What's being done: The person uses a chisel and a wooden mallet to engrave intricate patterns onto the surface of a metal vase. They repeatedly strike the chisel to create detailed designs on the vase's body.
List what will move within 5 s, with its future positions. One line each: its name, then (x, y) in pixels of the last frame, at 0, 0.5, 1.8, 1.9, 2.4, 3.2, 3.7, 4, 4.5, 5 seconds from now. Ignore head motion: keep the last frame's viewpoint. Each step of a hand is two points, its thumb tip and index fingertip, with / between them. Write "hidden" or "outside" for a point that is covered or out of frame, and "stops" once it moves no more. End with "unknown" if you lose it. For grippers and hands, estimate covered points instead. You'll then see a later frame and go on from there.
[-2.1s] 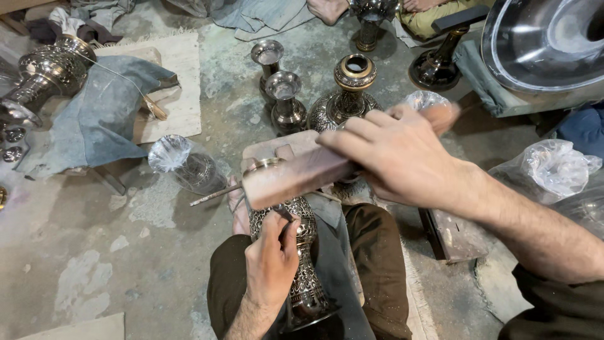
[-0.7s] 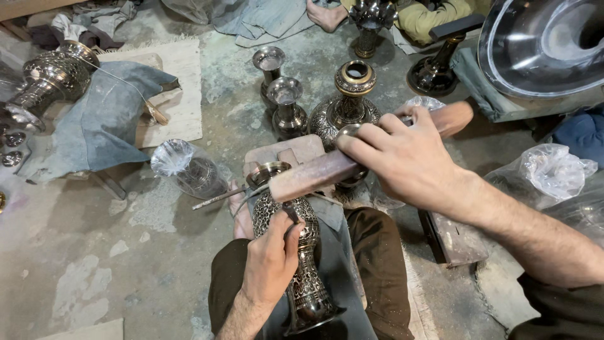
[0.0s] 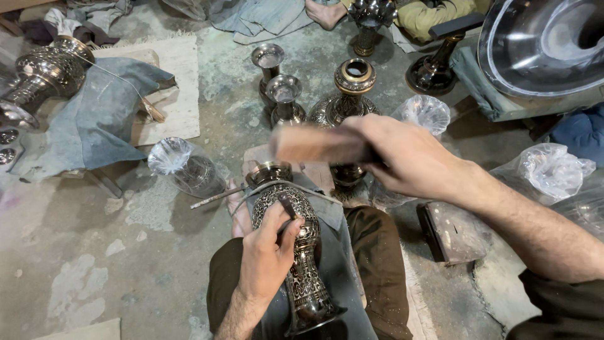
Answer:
wooden mallet: (349, 146) (377, 169) (343, 306) (342, 307) (362, 278) (378, 194) (307, 156) (344, 148) (306, 139) (349, 148)
thin metal chisel: (288, 208) (292, 213) (245, 276) (251, 276) (246, 272) (278, 221) (278, 226) (280, 227) (281, 225) (283, 221)
engraved metal vase: (301, 247) (301, 247) (290, 241) (291, 241) (295, 242) (301, 247) stops
left hand: (297, 222)/(287, 207) (300, 226)/(290, 215) (255, 279)/(245, 270) (259, 279)/(250, 269) (262, 286)/(252, 265) (289, 229)/(277, 212) (290, 236)/(276, 224) (291, 238)/(275, 226) (291, 236)/(282, 223) (292, 233)/(283, 219)
right hand: (365, 165)/(344, 120) (376, 176)/(347, 157) (349, 318)/(341, 284) (342, 316)/(339, 285) (356, 307)/(344, 273) (376, 208)/(357, 172) (345, 157)/(298, 135) (347, 166)/(312, 140) (332, 164)/(307, 134) (357, 157)/(325, 131)

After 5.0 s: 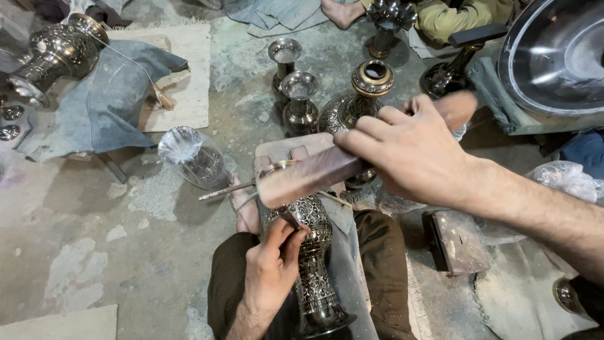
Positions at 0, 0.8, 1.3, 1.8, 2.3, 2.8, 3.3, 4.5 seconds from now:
wooden mallet: (366, 151) (352, 139) (380, 123) (394, 166) (389, 187) (325, 179) (370, 167) (363, 187)
thin metal chisel: (293, 220) (299, 214) (303, 211) (306, 211) (294, 229) (289, 233) (289, 235) (297, 235)
left hand: (301, 232)/(292, 218) (302, 232)/(295, 214) (305, 231)/(301, 207) (307, 229)/(303, 209) (303, 239)/(295, 228) (299, 240)/(288, 223) (299, 241)/(290, 227) (297, 243)/(292, 234)
right hand: (374, 161)/(344, 132) (381, 169)/(358, 133) (376, 173)/(372, 136) (400, 175)/(378, 143) (395, 193)/(366, 166) (348, 185)/(325, 149) (360, 178)/(337, 155) (372, 199)/(348, 162)

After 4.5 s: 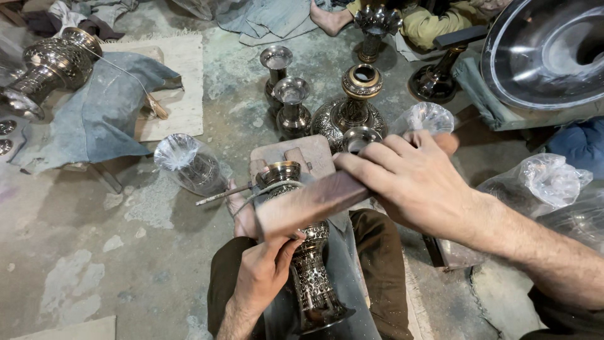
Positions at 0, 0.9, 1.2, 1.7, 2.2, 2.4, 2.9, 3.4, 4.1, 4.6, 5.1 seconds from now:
wooden mallet: (357, 184) (365, 202) (376, 200) (385, 205) (395, 203) (391, 205) (393, 205) (397, 203) (397, 195) (403, 195) (396, 195)
thin metal chisel: (294, 235) (308, 228) (308, 227) (313, 228) (316, 227) (317, 226) (320, 225) (320, 225) (319, 226) (319, 225) (314, 222)
left hand: (295, 243)/(290, 235) (302, 245)/(307, 225) (304, 242)/(307, 225) (305, 243)/(313, 226) (308, 241)/(316, 224) (309, 242)/(316, 223) (309, 244)/(318, 226) (308, 243)/(318, 225) (305, 242)/(318, 222) (306, 242)/(318, 224) (304, 240)/(316, 219)
right hand: (367, 196)/(341, 160) (370, 219)/(373, 205) (392, 218)/(379, 186) (393, 220)/(383, 194) (397, 214)/(391, 191) (398, 216)/(391, 190) (397, 213)/(392, 190) (401, 212)/(394, 189) (390, 211)/(393, 190) (400, 208)/(394, 183) (398, 207)/(390, 184)

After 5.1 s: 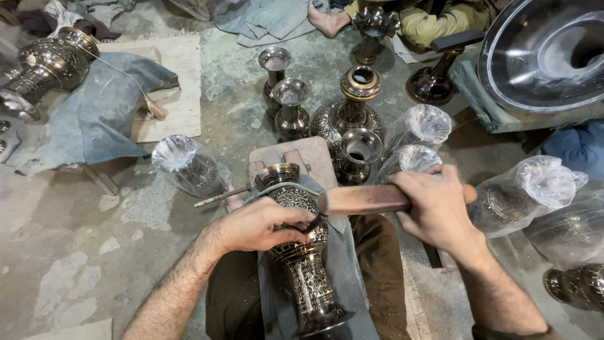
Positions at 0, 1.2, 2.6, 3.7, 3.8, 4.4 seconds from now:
wooden mallet: (394, 197) (396, 175) (385, 181) (371, 183) (365, 190) (337, 190)
thin metal chisel: (313, 224) (309, 218) (308, 221) (288, 210) (287, 211) (299, 210)
left hand: (302, 242)/(315, 221) (298, 236)/(311, 216) (297, 236)/(310, 216) (288, 229)/(294, 206) (288, 230)/(295, 208) (293, 229)/(301, 211)
right hand: (396, 209)/(389, 186) (397, 199)/(386, 174) (399, 199)/(386, 176) (374, 219)/(377, 177) (367, 223)/(366, 188) (359, 215)/(355, 162)

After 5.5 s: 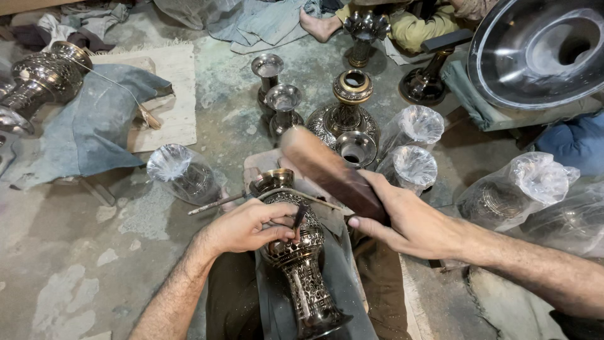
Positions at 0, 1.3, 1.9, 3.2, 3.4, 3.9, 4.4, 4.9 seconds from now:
wooden mallet: (338, 179) (356, 196) (326, 158) (321, 151) (309, 146) (317, 149) (329, 146) (355, 181)
thin metal chisel: (299, 218) (306, 215) (275, 225) (279, 225) (279, 225) (283, 225) (279, 219) (289, 219)
left hand: (291, 233)/(302, 213) (294, 233)/(304, 211) (287, 235)/(276, 224) (289, 235)/(279, 222) (288, 236)/(277, 221) (289, 234)/(279, 219) (290, 231)/(282, 217) (295, 238)/(289, 221)
right hand: (355, 227)/(346, 191) (375, 226)/(373, 191) (357, 173)/(337, 135) (334, 157)/(309, 129) (337, 158)/(313, 128) (352, 152)/(314, 129) (348, 155)/(309, 126) (362, 197)/(340, 165)

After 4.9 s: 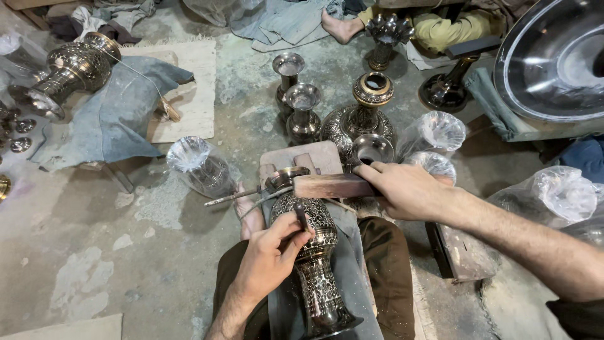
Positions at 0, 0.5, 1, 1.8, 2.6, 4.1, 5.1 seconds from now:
wooden mallet: (370, 184) (361, 139) (366, 173) (393, 182) (379, 182) (425, 229) (413, 236)
thin metal chisel: (302, 217) (301, 219) (305, 220) (310, 222) (313, 221) (336, 227) (341, 230)
left hand: (306, 236)/(302, 219) (304, 237)/(299, 219) (305, 239)/(301, 219) (309, 241)/(307, 222) (311, 240)/(313, 217) (323, 245)/(327, 230) (321, 245)/(331, 230)
right hand: (376, 200)/(356, 167) (370, 185)/(350, 144) (389, 188)/(367, 154) (395, 195)/(379, 156) (398, 197)/(381, 158) (401, 264)/(423, 217) (404, 278)/(416, 231)

